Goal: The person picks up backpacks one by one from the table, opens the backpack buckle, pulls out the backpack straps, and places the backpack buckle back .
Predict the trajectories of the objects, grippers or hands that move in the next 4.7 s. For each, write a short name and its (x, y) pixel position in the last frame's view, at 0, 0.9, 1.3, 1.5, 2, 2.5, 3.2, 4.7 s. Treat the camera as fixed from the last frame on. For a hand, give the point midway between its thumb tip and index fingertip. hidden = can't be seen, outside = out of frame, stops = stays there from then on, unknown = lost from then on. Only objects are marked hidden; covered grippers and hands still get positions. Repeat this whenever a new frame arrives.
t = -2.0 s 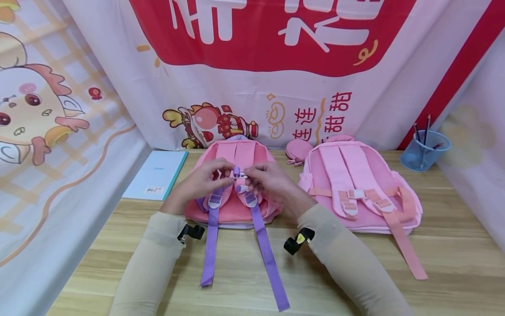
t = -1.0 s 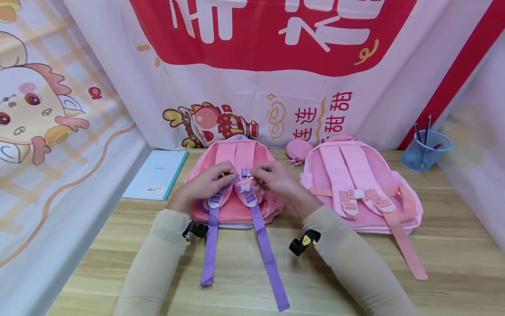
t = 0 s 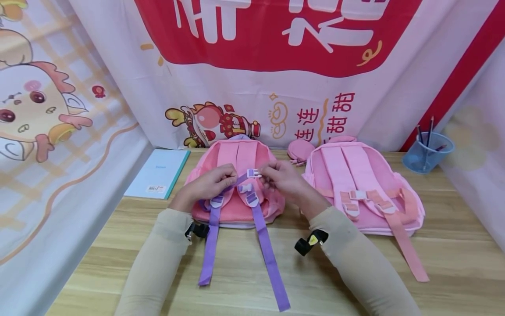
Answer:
left hand: (232, 181) (232, 181) (230, 185) (227, 186) (226, 189) (226, 192) (225, 192) (242, 176)
right hand: (255, 171) (257, 169) (261, 168) (265, 169) (271, 177) (273, 185) (274, 190) (308, 175)

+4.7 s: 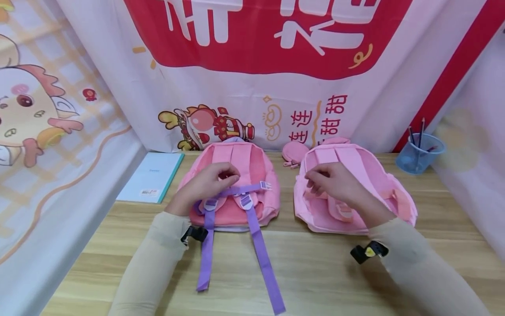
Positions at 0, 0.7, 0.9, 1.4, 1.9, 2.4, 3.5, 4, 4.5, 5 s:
left hand: (235, 179) (284, 184) (295, 185) (314, 188) (332, 192) (339, 196) (342, 196) (340, 196) (339, 193) (338, 184)
right hand: (301, 177) (348, 182) (354, 184) (357, 190) (350, 198) (349, 198) (351, 197) (353, 195) (356, 193) (352, 198)

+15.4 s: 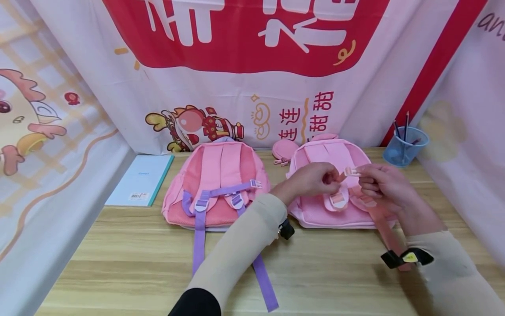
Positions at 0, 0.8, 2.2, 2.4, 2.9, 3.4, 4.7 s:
left hand: (334, 186) (333, 187) (340, 174) (340, 172) (340, 175) stops

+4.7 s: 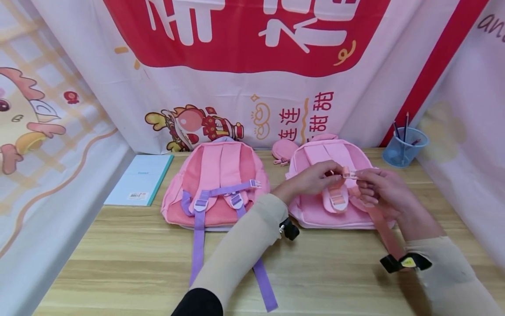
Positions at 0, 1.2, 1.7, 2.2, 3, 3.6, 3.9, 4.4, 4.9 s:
left hand: (339, 177) (338, 182) (348, 171) (346, 171) (345, 169) (345, 171) (346, 172) stops
right hand: (351, 172) (361, 171) (359, 169) (358, 167) (355, 167) (352, 169) (351, 169) (354, 170) (359, 170)

